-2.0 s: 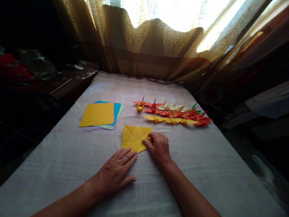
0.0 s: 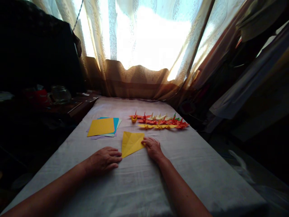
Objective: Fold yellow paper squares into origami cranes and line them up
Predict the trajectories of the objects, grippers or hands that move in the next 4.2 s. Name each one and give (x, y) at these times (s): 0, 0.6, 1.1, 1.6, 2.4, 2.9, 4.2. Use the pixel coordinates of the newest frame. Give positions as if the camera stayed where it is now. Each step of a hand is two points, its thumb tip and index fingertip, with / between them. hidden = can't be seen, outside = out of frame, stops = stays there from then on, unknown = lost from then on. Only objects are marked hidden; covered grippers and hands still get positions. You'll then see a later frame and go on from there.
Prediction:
creased yellow origami paper: (132, 143) (132, 142) (133, 142) (140, 143) (141, 141) (141, 144) (141, 141)
left hand: (118, 165)/(122, 162) (125, 133)/(126, 126) (120, 135)/(123, 134) (124, 149)/(133, 144) (133, 150)/(134, 151) (139, 159)/(140, 148) (141, 153)/(146, 151)
right hand: (147, 145)/(141, 143) (145, 147)/(143, 136) (141, 144)/(139, 145) (155, 144)/(147, 141) (152, 151)/(148, 147) (152, 153)/(150, 154) (152, 151)/(152, 153)

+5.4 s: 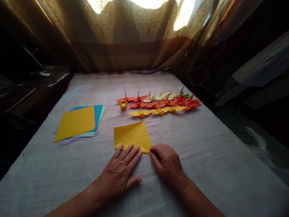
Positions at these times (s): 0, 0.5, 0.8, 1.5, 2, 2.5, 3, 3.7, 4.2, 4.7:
left hand: (140, 179)/(144, 154) (140, 181)/(143, 153) (141, 181)/(143, 153) (141, 180)/(142, 152) (141, 179)/(142, 153) (141, 178)/(143, 152) (140, 179)/(142, 153) (140, 180)/(143, 153) (139, 181)/(144, 152) (118, 172)/(127, 147)
right hand: (152, 151)/(151, 154) (152, 152)/(150, 156) (151, 152)/(150, 155) (150, 157)/(143, 152) (149, 158)/(144, 153) (154, 159)/(148, 155) (156, 158)/(150, 155) (150, 158)/(146, 155) (149, 159)/(143, 153) (149, 158)/(144, 153)

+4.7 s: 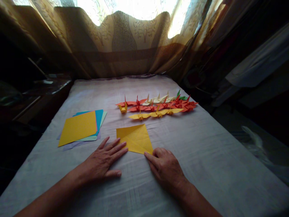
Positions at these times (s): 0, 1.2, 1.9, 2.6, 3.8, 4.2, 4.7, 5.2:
creased yellow origami paper: (135, 139) (133, 137) (129, 141) (129, 142) (128, 140) stops
left hand: (120, 174)/(128, 150) (133, 162)/(132, 147) (121, 156)/(123, 150) (118, 159)/(122, 153) (119, 160)/(124, 156) (120, 163)/(125, 155) (121, 164)/(126, 156) (114, 173)/(122, 160)
right hand: (150, 160)/(145, 155) (145, 151)/(137, 147) (142, 147)/(140, 148) (142, 147)/(141, 149) (135, 138)/(135, 136) (135, 138)/(135, 134) (133, 139)/(131, 136) (132, 141)/(131, 138)

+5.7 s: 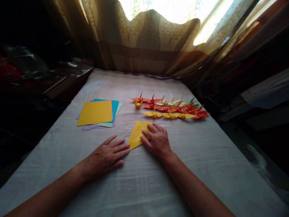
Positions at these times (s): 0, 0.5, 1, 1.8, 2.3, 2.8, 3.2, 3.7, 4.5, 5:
creased yellow origami paper: (139, 133) (139, 134) (139, 133) (139, 133) (134, 129) (133, 128) (140, 132) (138, 135) (135, 139) (135, 140)
left hand: (123, 162)/(130, 152) (123, 161)/(131, 152) (123, 160)/(131, 152) (123, 160)/(131, 152) (133, 154)/(137, 147) (124, 130)/(126, 125) (134, 158)/(140, 151) (136, 158)/(140, 144) (132, 147)/(130, 139) (131, 147)/(130, 138)
right hand: (141, 137)/(142, 132) (135, 143)/(142, 131) (152, 133)/(147, 129) (138, 142)/(137, 128) (148, 144)/(144, 136) (139, 147)/(141, 141) (157, 134)/(155, 130) (152, 150)/(147, 146) (151, 152)/(147, 145) (149, 150)/(145, 148)

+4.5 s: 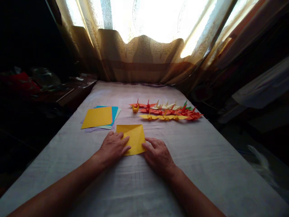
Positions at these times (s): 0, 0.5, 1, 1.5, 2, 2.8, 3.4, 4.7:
left hand: (130, 146)/(127, 140) (128, 146)/(128, 139) (124, 153)/(126, 149) (122, 142)/(122, 145) (126, 141)/(133, 140) (134, 154)/(138, 147) stops
right hand: (147, 151)/(143, 144) (144, 148)/(141, 147) (145, 147)/(144, 146) (147, 146)/(145, 147) (146, 144)/(147, 148) (149, 144)/(150, 149) (150, 144)/(150, 147) (144, 144)/(148, 143)

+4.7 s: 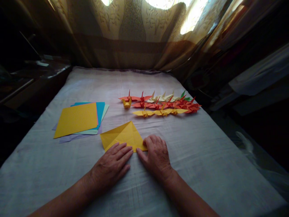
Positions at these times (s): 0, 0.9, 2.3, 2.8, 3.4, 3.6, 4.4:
creased yellow origami paper: (123, 137) (124, 140) (130, 142) (130, 146) (130, 142) stops
left hand: (128, 164)/(134, 152) (111, 174)/(121, 155) (120, 150)/(116, 146) (117, 160)/(122, 155) (114, 162)/(115, 161) (114, 160)/(114, 163) (116, 161)/(121, 158)
right hand: (140, 147)/(144, 147) (146, 146)/(148, 147) (146, 141)/(144, 143) (142, 159)/(140, 161) (142, 146)/(146, 152) (141, 144)/(145, 149) (139, 140)/(142, 145)

